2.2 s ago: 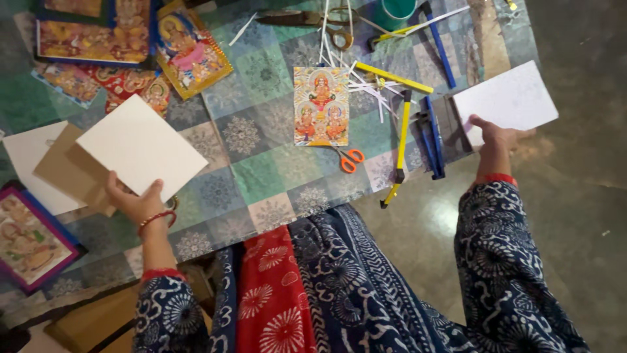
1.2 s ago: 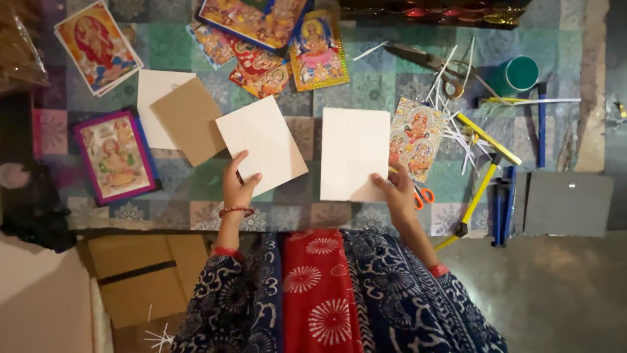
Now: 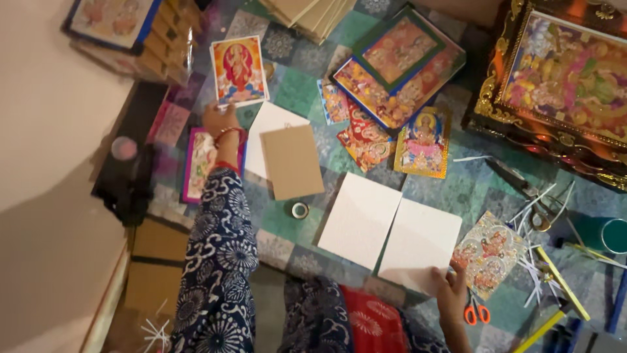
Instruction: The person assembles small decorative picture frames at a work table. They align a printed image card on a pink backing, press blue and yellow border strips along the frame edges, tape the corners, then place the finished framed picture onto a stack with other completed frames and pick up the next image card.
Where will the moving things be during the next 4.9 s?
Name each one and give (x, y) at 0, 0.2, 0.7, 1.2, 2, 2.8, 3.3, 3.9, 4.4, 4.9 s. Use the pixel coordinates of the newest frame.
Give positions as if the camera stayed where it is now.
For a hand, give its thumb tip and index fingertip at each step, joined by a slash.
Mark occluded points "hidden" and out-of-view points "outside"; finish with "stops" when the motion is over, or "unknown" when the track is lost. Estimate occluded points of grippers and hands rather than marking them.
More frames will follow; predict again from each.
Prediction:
red and orange deity print: (238, 70) (237, 68) (230, 65) (240, 80) (397, 235) (325, 197) (210, 62) (230, 69) stops
left hand: (237, 92)/(217, 92) (234, 86)/(204, 83) (227, 87)/(214, 88) (223, 88)/(221, 84) (364, 250)/(373, 240) (298, 218)/(304, 213) (201, 61)/(194, 53) (357, 148)/(343, 112) (360, 153)/(347, 112) (360, 152)/(348, 112)
right hand: (436, 270)/(447, 259) (435, 270)/(446, 260) (434, 268)/(448, 260) (437, 267)/(459, 259) (409, 267)/(411, 249) (413, 245)/(424, 230) (411, 218)/(418, 209) (411, 214)/(419, 206) (391, 155)/(455, 137) (396, 171)/(450, 140)

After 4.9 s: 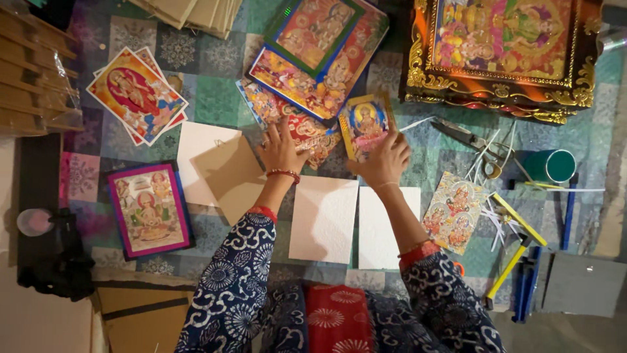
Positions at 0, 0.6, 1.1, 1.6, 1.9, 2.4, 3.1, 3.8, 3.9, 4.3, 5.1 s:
white board with rounded corners: (385, 227) (385, 227) (393, 232) (326, 181) (329, 187) (325, 104) (381, 116) stops
gold-bordered goddess picture: (367, 127) (379, 186) (339, 227) (309, 226) (300, 225) (279, 198) (342, 222) (390, 273) (397, 282) (392, 284) (363, 219)
long yellow border strip: (519, 219) (519, 219) (519, 219) (519, 219) (519, 219) (519, 219) (519, 219) (519, 219) (519, 219) (519, 219) (508, 198)
left hand: (308, 153)/(284, 116) (361, 214)/(354, 195) (332, 257)/(332, 243) (307, 259)/(305, 244) (295, 254)/(296, 239) (277, 226)/(277, 211) (344, 248)/(346, 238) (377, 296)/(390, 289) (385, 306)/(397, 301) (382, 308)/(395, 303) (375, 258)/(370, 244)
right hand: (350, 164)/(394, 122) (360, 237)/(407, 205) (370, 285)/(400, 244) (334, 219)/(349, 189) (353, 223)/(361, 196) (360, 162)/(379, 134) (553, 282)/(585, 322) (558, 283)/(609, 322) (566, 282)/(606, 324) (571, 284)/(616, 333) (535, 229)/(538, 223)

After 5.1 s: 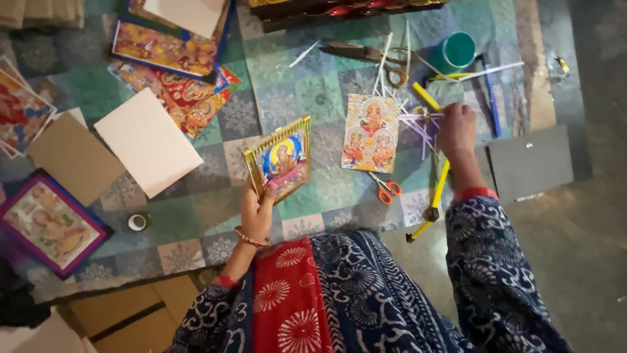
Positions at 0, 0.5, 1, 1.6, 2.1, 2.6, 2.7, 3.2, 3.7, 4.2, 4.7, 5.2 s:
gold-bordered goddess picture: (279, 160) (290, 153) (294, 156) (294, 152) (296, 155) (291, 156) (291, 155) (292, 156) (287, 152) (284, 156) stops
long yellow border strip: (427, 97) (342, 116) (323, 137) (324, 141) (314, 136) (302, 133) (302, 132) (308, 139) (304, 123) (338, 95) (349, 116) (349, 116)
long blue strip with black corner: (491, 97) (491, 97) (491, 97) (491, 97) (491, 97) (491, 97) (491, 97) (491, 97) (491, 97) (491, 97) (495, 79) (474, 130)
left hand: (273, 185)/(270, 174) (281, 174)/(280, 162) (283, 175)/(281, 160) (286, 169)/(283, 157) (283, 139)/(257, 115) (280, 121)/(279, 104) (280, 121)/(280, 104) (276, 124)/(275, 110) (266, 123)/(263, 106) (264, 126)/(260, 107) (261, 130)/(258, 112) (265, 130)/(258, 112)
right hand: (446, 114)/(447, 106) (358, 139)/(352, 133) (328, 152)/(323, 147) (328, 151)/(323, 141) (321, 153)/(318, 138) (314, 147)/(310, 135) (315, 148)/(312, 135) (337, 132)/(332, 125) (334, 150)/(332, 143) (359, 130)/(359, 122) (490, 95)/(502, 89) (484, 144)/(479, 137)

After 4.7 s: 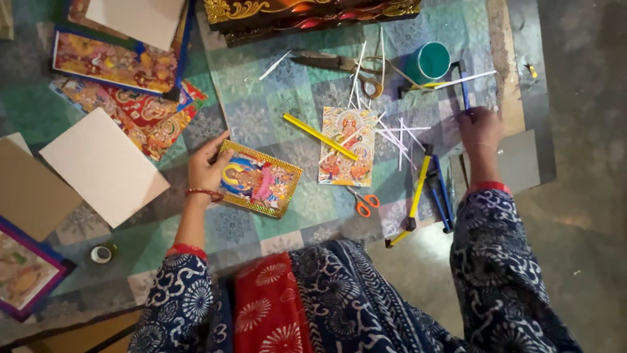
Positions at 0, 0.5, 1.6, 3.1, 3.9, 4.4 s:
gold-bordered goddess picture: (258, 179) (258, 179) (262, 176) (237, 151) (258, 166) (258, 163)
long blue strip with black corner: (464, 91) (443, 147) (272, 151) (228, 124) (256, 136) (251, 134)
short blue strip with black corner: (438, 199) (438, 199) (438, 199) (435, 172) (332, 166) (319, 159)
left hand: (231, 153)/(226, 134) (235, 152)/(227, 134) (240, 148)/(231, 131) (193, 142)/(181, 130) (215, 152)/(209, 141) (214, 156)/(206, 147)
right hand: (459, 111)/(470, 104) (453, 166)/(448, 157) (291, 161)/(286, 153) (430, 188)/(439, 184) (333, 160)/(324, 157) (323, 156)/(317, 155)

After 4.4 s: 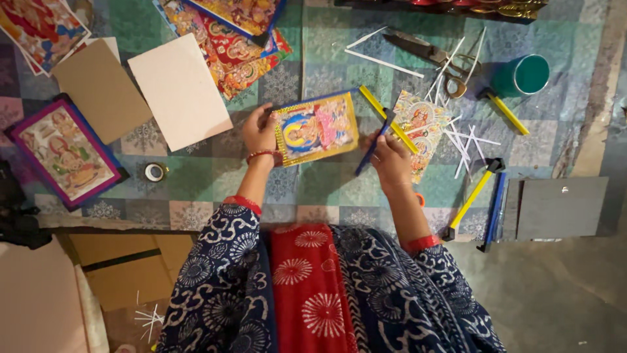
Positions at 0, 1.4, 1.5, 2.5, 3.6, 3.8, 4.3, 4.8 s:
gold-bordered goddess picture: (315, 128) (327, 138) (327, 139) (318, 135) stops
long blue strip with black corner: (315, 99) (322, 110) (323, 111) (319, 105) (464, 122) (472, 141) stops
short blue strip with black corner: (375, 141) (380, 139) (382, 137) (382, 146) (389, 147) stops
left hand: (278, 109)/(272, 99) (288, 125)/(282, 114) (288, 125)/(282, 114) (280, 111)/(275, 103) (314, 174)/(328, 109) (309, 171)/(327, 106) (309, 166)/(320, 107) (311, 166)/(318, 110)
right hand: (380, 139)/(374, 137) (385, 131)/(383, 126) (386, 128)/(382, 122) (379, 153)/(387, 143) (462, 137)/(481, 124) (538, 165)/(593, 178) (522, 182)/(568, 222) (543, 211)/(595, 225)

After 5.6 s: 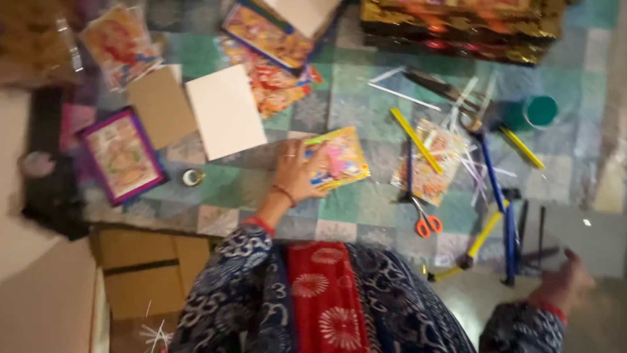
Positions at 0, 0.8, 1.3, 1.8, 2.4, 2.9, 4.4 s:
gold-bordered goddess picture: (333, 160) (298, 153) stops
pink and blue framed picture: (122, 155) (122, 155) (115, 148) (192, 129) (193, 135) (189, 135) (168, 132)
left hand: (324, 191)/(323, 142) (176, 157)/(129, 149) (158, 157)/(93, 144) (161, 171)/(193, 139) (154, 172)/(185, 137) (146, 172)/(172, 139) (205, 152)/(146, 122)
right hand: (571, 246)/(570, 247) (526, 206)/(543, 203) (494, 179)/(517, 181) (341, 166)/(349, 143) (404, 174)/(424, 162) (500, 182)/(509, 198) (528, 197)/(538, 211)

